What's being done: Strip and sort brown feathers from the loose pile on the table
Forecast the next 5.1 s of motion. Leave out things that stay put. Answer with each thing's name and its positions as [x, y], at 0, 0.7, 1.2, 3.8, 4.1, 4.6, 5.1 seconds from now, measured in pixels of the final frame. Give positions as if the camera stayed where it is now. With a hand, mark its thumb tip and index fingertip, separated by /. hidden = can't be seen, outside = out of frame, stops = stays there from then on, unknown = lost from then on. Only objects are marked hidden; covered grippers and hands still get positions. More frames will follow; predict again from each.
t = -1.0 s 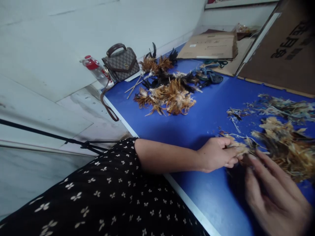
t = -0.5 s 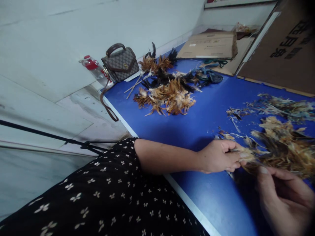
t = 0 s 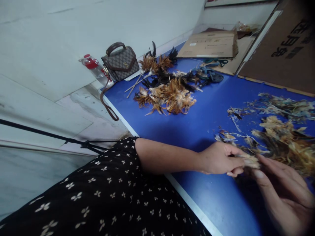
small bunch of brown feathers: [250, 163] [252, 178] [249, 169] [256, 179] [251, 170] [244, 183] [246, 174]
left hand: [265, 169]/[250, 168] [271, 182]/[254, 182] [269, 174]/[251, 173] [278, 189]/[263, 176] [268, 173]/[253, 168] [274, 194]/[254, 185] [273, 173]/[255, 173]
right hand: [254, 173]/[257, 159] [259, 173]/[261, 171] [262, 173]/[261, 163] unknown

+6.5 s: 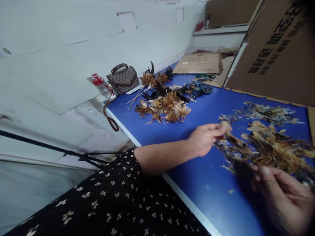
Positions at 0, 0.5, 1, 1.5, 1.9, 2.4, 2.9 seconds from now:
small bunch of brown feathers: [226, 130] [233, 145] [244, 165] [239, 169] [245, 173] [238, 166] [243, 163]
left hand: [232, 128]/[229, 132] [242, 139]/[236, 144] [246, 168]/[242, 171] [240, 176]/[234, 175] [242, 174]/[241, 177] [233, 166]/[234, 170] [254, 165]/[241, 168]

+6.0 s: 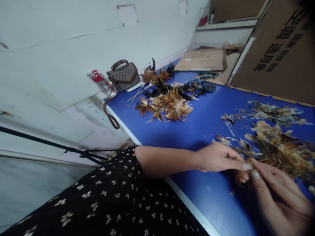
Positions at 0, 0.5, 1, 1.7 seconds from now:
left hand: [264, 174]/[248, 175] [267, 171]/[249, 174] [267, 171]/[250, 173] [265, 182]/[249, 176]
right hand: [250, 178]/[252, 163] [251, 180]/[250, 164] [250, 179]/[252, 164] [254, 181]/[254, 169]

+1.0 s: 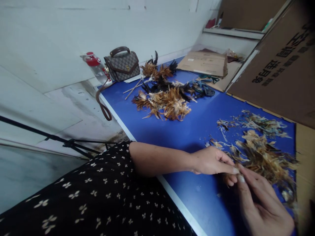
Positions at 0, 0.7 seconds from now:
left hand: [255, 177]/[238, 178] [251, 187]/[236, 180]

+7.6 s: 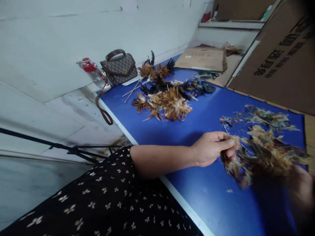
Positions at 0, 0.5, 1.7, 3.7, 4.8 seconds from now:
small bunch of brown feathers: [232, 151] [235, 161] [236, 152] [235, 163] [236, 165]
left hand: [245, 142]/[235, 147] [257, 154]/[243, 157] [242, 150]/[236, 153] [233, 165]/[231, 169] [250, 163]/[237, 159]

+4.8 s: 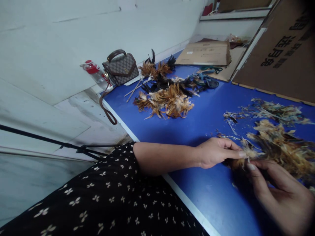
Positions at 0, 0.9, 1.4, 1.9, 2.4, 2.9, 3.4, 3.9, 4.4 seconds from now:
small bunch of brown feathers: [241, 161] [249, 177] [244, 161] [252, 182] [254, 190] [238, 157] [252, 178] [242, 158] [250, 166]
left hand: [256, 159]/[242, 155] [259, 192]/[243, 181] [259, 160]/[251, 161] [264, 196]/[253, 183] [264, 206]/[255, 191] [237, 153]/[235, 151] [245, 180]/[242, 187] [242, 156]/[242, 157] [261, 171]/[250, 163]
right hand: [248, 170]/[249, 168] [255, 176]/[254, 169] [255, 176]/[254, 171] [256, 180]/[254, 171] [254, 177]/[252, 171] unknown

